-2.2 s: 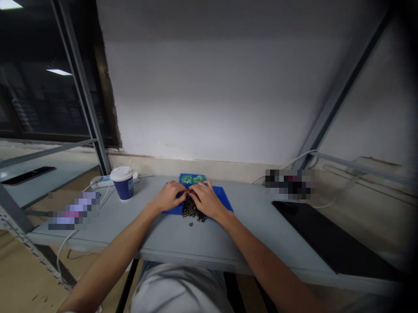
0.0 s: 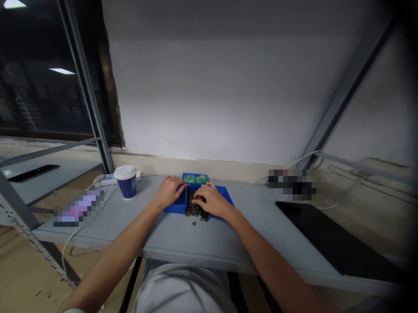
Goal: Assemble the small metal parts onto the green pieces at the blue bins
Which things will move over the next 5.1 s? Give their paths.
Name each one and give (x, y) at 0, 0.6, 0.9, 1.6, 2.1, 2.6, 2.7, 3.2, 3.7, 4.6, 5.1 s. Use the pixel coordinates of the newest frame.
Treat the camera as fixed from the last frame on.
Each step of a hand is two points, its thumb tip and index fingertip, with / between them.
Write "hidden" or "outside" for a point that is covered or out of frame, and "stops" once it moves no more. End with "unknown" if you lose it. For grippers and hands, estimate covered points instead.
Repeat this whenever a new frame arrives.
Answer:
small metal part: (194, 223) (194, 225) (194, 225) (191, 194) (193, 189) stops
left hand: (187, 185)/(186, 187) (179, 191)/(180, 191) (179, 202)/(175, 195) (189, 192)/(194, 191) (192, 192)/(195, 191) (192, 194)/(194, 195) stops
right hand: (191, 200)/(194, 202) (192, 226)/(193, 226) (193, 227)/(192, 227) (194, 198)/(191, 198) (198, 191)/(191, 191) (196, 190)/(192, 193) (196, 190)/(191, 191) (194, 190)/(192, 192) (195, 190)/(191, 189) (194, 192)/(195, 199) (195, 190)/(192, 192)

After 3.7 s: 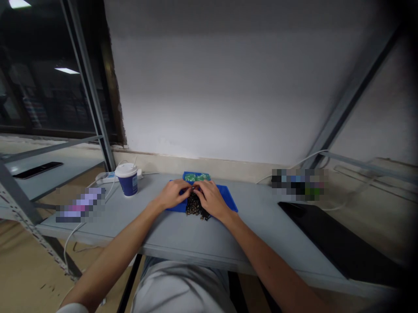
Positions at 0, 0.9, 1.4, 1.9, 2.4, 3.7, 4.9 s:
right hand: (195, 189)/(191, 187) (194, 190)/(195, 198) (195, 189)/(192, 191) (195, 190)/(193, 194) (194, 189)/(194, 194) (195, 190)/(193, 194) (194, 190)/(194, 197)

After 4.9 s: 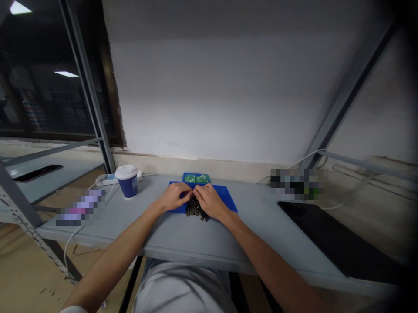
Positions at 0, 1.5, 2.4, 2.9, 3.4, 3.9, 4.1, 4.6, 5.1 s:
left hand: (192, 193)/(192, 197) (181, 187)/(182, 186) (185, 185)/(189, 185) (186, 186)/(190, 185) (187, 187)/(190, 185) (185, 176)/(191, 173) (190, 182)/(196, 179) (193, 186)/(200, 184) (192, 185)/(199, 184)
right hand: (193, 191)/(194, 198) (218, 183)/(217, 183) (210, 188)/(207, 185) (209, 189)/(207, 188) (209, 189)/(207, 186) (192, 210)/(193, 214) (192, 216)/(193, 220) (190, 219)/(192, 221) (196, 214)/(196, 218)

